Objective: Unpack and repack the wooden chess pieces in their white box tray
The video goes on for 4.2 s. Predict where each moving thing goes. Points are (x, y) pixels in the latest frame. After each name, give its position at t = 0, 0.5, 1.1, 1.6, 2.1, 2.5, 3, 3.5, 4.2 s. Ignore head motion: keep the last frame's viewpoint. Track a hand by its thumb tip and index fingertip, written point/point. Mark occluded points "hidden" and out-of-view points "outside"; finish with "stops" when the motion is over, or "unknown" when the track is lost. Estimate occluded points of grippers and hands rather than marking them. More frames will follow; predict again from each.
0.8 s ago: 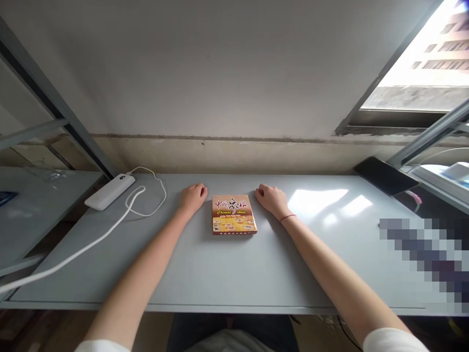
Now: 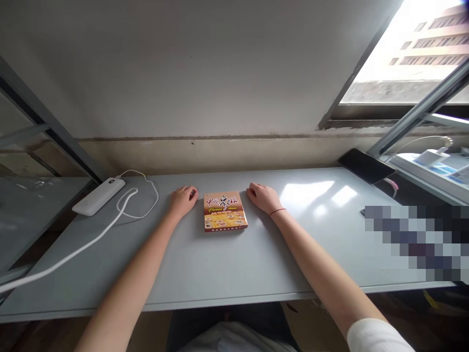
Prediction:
Chinese chess box with hinged lid: (224, 212) (224, 212) (224, 212) (224, 212) (225, 205) (226, 203) (229, 206) (226, 207) (223, 207)
left hand: (195, 194)/(197, 195) (196, 194)/(197, 195) (196, 195)/(197, 195) (200, 198)/(200, 200) (208, 202)/(207, 194) (233, 217)/(231, 186) (202, 192)/(213, 187) (181, 198)/(182, 191) (197, 209)/(202, 201)
right hand: (249, 190)/(251, 195) (249, 190)/(252, 195) (250, 191)/(252, 196) (247, 192)/(253, 200) (239, 190)/(237, 190) (232, 192)/(228, 186) (243, 190)/(243, 191) (245, 199)/(242, 203) (241, 203)/(236, 202)

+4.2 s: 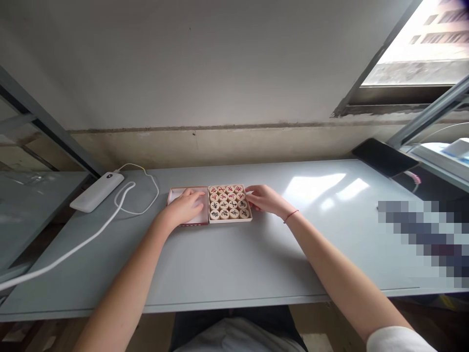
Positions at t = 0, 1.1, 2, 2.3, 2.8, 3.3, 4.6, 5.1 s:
Chinese chess box with hinged lid: (226, 204) (216, 215) (216, 214) (216, 214) (216, 214) (215, 212) stops
round wooden chess piece: hidden hidden (220, 198) (247, 190) stops
left hand: (199, 206)/(204, 198) (204, 197)/(205, 198) (223, 196)/(221, 192) (195, 191)/(197, 193) (202, 197)/(199, 200) (202, 197)/(201, 199) (210, 191)/(211, 194) (204, 194)/(205, 198)
right hand: (246, 200)/(240, 199) (238, 207)/(231, 201) (228, 204)/(223, 197) (247, 193)/(244, 186) (246, 197)/(243, 191) (246, 197)/(243, 191) (244, 189)/(241, 183) (251, 195)/(248, 191)

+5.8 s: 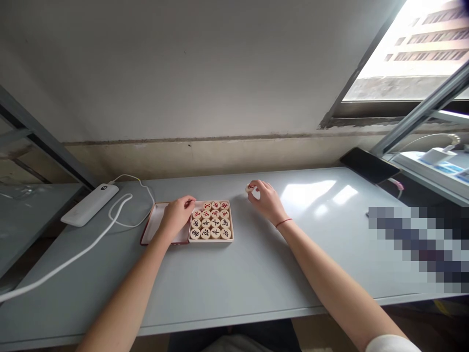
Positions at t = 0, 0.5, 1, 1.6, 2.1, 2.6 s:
round wooden chess piece: (250, 194) (246, 190) (242, 189) stops
round wooden chess piece: (250, 189) (246, 186) (243, 185) (241, 183) stops
left hand: (192, 202)/(196, 202) (192, 202)/(196, 202) (193, 200)/(198, 201) (195, 199)/(196, 194) (210, 201)/(207, 207) (211, 199)/(209, 202)
right hand: (252, 193)/(249, 189) (249, 190)/(247, 186) (244, 190)/(243, 182) (241, 189)/(242, 181) (236, 199)/(235, 201) (236, 200)/(233, 201)

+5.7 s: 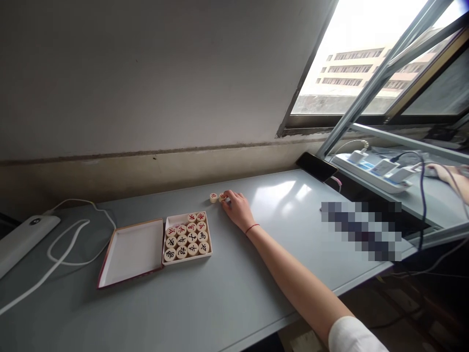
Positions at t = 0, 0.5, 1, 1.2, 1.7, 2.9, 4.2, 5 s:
round wooden chess piece: hidden hidden hidden hidden hidden (200, 223) (228, 193) (226, 194)
right hand: (225, 201)/(222, 198) (224, 200)/(222, 199) (224, 199)/(221, 200) (211, 210)/(209, 214) (210, 215)/(205, 217) (202, 219)/(201, 215) (230, 198)/(227, 192) (203, 219)/(201, 220)

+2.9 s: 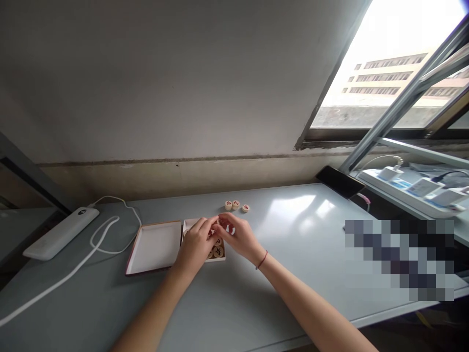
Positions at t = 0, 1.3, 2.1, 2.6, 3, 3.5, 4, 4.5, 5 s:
round wooden chess piece: (216, 226) (243, 201) stops
round wooden chess piece: hidden hidden hidden (214, 220) (216, 217) (254, 208) (252, 208) (252, 208) (248, 207)
round wooden chess piece: hidden hidden hidden hidden (213, 219) (203, 214) (218, 217) (253, 205) (248, 202)
left hand: (215, 228)/(218, 217) (183, 222)/(184, 215) (210, 222)/(211, 226) (212, 219)/(216, 216) (213, 218)/(214, 212) (206, 218)/(203, 209) (216, 230)/(221, 217) (212, 226)/(216, 217) (200, 219)/(205, 213)
right hand: (218, 223)/(217, 219) (245, 206)/(242, 200) (218, 223)/(216, 224) (220, 224)/(216, 222) (221, 222)/(218, 214) (254, 208)/(253, 206) (224, 218)/(221, 213) (255, 209)/(253, 207) (250, 206)/(249, 203)

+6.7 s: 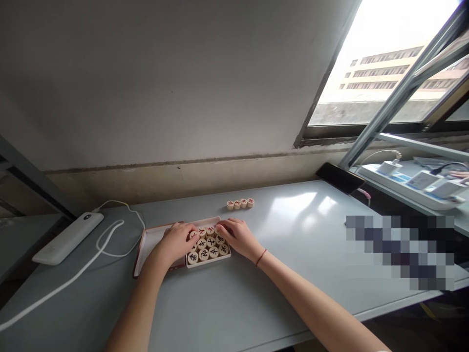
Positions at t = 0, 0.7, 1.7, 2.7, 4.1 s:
round wooden chess piece: hidden hidden (222, 218) (233, 218) (233, 216)
round wooden chess piece: hidden hidden (208, 220) (235, 212) (234, 211)
left hand: (197, 233)/(198, 235) (198, 233)/(203, 230) (211, 220)/(212, 215) (210, 222)/(212, 214) (204, 222)/(208, 219)
right hand: (218, 226)/(216, 229) (215, 231)/(210, 229) (226, 219)/(220, 214) (235, 209)/(237, 214) (237, 213)/(230, 213)

